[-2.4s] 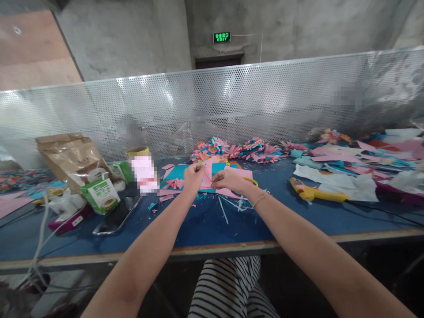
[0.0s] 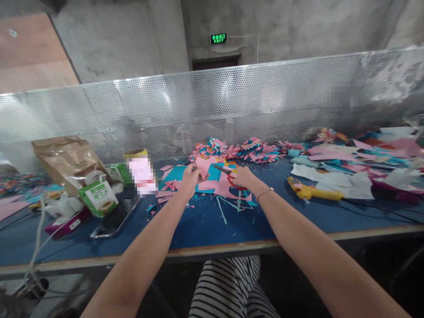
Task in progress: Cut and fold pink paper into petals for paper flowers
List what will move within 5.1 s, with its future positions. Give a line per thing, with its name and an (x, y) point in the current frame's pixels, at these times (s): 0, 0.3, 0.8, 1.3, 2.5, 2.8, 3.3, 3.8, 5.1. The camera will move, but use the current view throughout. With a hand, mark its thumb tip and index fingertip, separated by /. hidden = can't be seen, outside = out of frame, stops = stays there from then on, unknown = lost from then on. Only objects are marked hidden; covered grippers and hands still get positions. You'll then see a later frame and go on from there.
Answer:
small pink paper piece: (203, 167) (198, 165) (211, 168) (210, 168) (204, 161) (200, 161) (202, 162) (202, 161) (205, 163)
red and yellow handled scissors: (229, 175) (227, 166) (222, 163) (221, 165) (227, 169) (222, 174) (221, 174) hidden (219, 174)
left hand: (203, 169)/(200, 168) (199, 166)/(196, 166) (211, 170)/(209, 171) (207, 168)/(206, 169) (207, 165)/(203, 170) (203, 164)/(201, 168) (204, 165)/(203, 168) (203, 165)/(202, 170) (206, 165)/(202, 173)
right hand: (230, 178)/(235, 176) (222, 167)/(226, 165) (212, 170)/(220, 166) (211, 172)/(219, 166) (216, 169)/(223, 170) (215, 177)/(223, 177) (212, 179)/(221, 180) unknown

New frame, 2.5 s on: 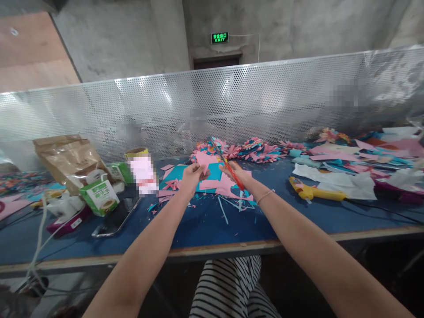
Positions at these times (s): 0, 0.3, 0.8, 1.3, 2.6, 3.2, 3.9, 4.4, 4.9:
small pink paper piece: (205, 161) (201, 160) (203, 161) (204, 161) (207, 162) (207, 164) (205, 165) (213, 170) (214, 171)
red and yellow handled scissors: (229, 169) (223, 173) (223, 173) hidden (221, 174) (221, 173) (228, 172) (234, 187) (234, 187)
left hand: (208, 165)/(204, 170) (205, 164)/(202, 167) (205, 165)/(204, 168) (205, 165)/(203, 169) (207, 165)/(203, 172) (208, 166)/(204, 172) (206, 165)/(206, 167) (213, 170)/(209, 172) (217, 172)/(217, 174)
right hand: (218, 169)/(224, 169) (216, 177)/(224, 177) (214, 179)/(223, 179) unknown

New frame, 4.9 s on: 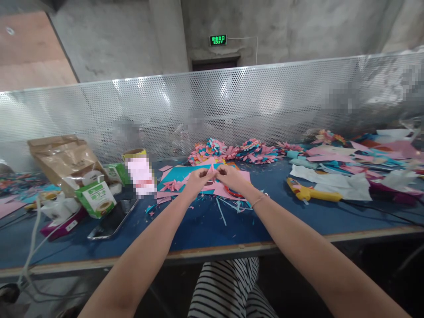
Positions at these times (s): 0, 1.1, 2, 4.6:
small pink paper piece: (212, 172) (205, 169) (201, 171) (207, 172)
red and yellow handled scissors: (232, 189) (229, 183) (222, 175) (228, 182)
left hand: (216, 173)/(215, 176) (206, 170)/(203, 172) (203, 169)/(200, 166) (205, 167)/(203, 167)
right hand: (217, 174)/(219, 177) (230, 186)/(234, 182) (215, 177)/(220, 178) (228, 182)/(230, 178)

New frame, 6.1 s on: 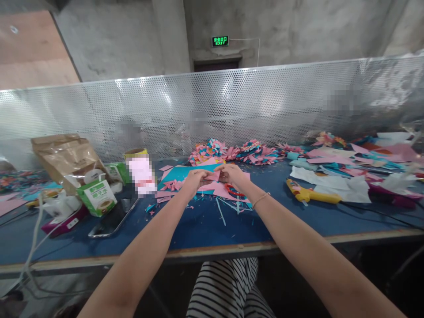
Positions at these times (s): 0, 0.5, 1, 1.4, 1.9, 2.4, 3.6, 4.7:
left hand: (211, 175)/(213, 175) (217, 177)/(213, 178) (219, 178)/(215, 178) (220, 179)/(215, 179) (220, 179)/(215, 179) (218, 177)/(214, 178) (219, 180)/(215, 179) (215, 177)/(214, 178)

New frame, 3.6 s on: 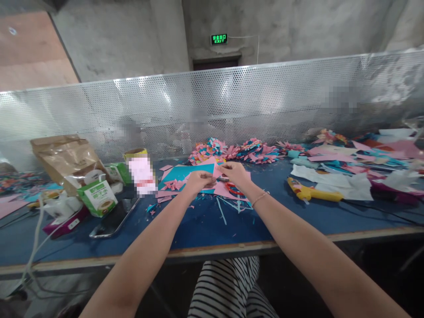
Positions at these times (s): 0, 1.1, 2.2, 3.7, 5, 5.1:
left hand: (219, 179)/(215, 178) (216, 176)/(214, 177) (217, 177)/(216, 180) (215, 170)/(214, 174) (211, 171)/(209, 171) (213, 173)/(212, 170)
right hand: (217, 167)/(218, 171) (214, 173)/(213, 172) (217, 169)/(218, 173) (212, 176)/(215, 178) stops

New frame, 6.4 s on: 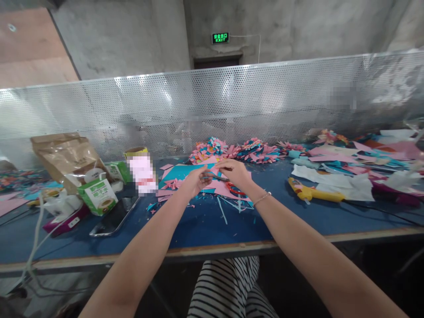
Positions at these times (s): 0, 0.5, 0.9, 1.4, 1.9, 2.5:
small pink paper piece: (214, 171) (206, 169) (201, 165) (205, 165) (207, 166) (195, 160)
red and yellow handled scissors: (232, 186) (230, 182) (228, 171) (225, 162) (223, 163) (217, 173)
left hand: (210, 167)/(210, 170) (209, 170)/(204, 169) (203, 165)/(199, 162) (211, 168)/(203, 162) (214, 171)/(209, 167) (198, 161)/(194, 162)
right hand: (221, 169)/(214, 170) (233, 187)/(235, 184) (228, 177)/(230, 179) (212, 173)/(218, 170) (216, 174)/(218, 168) (209, 178)/(215, 179)

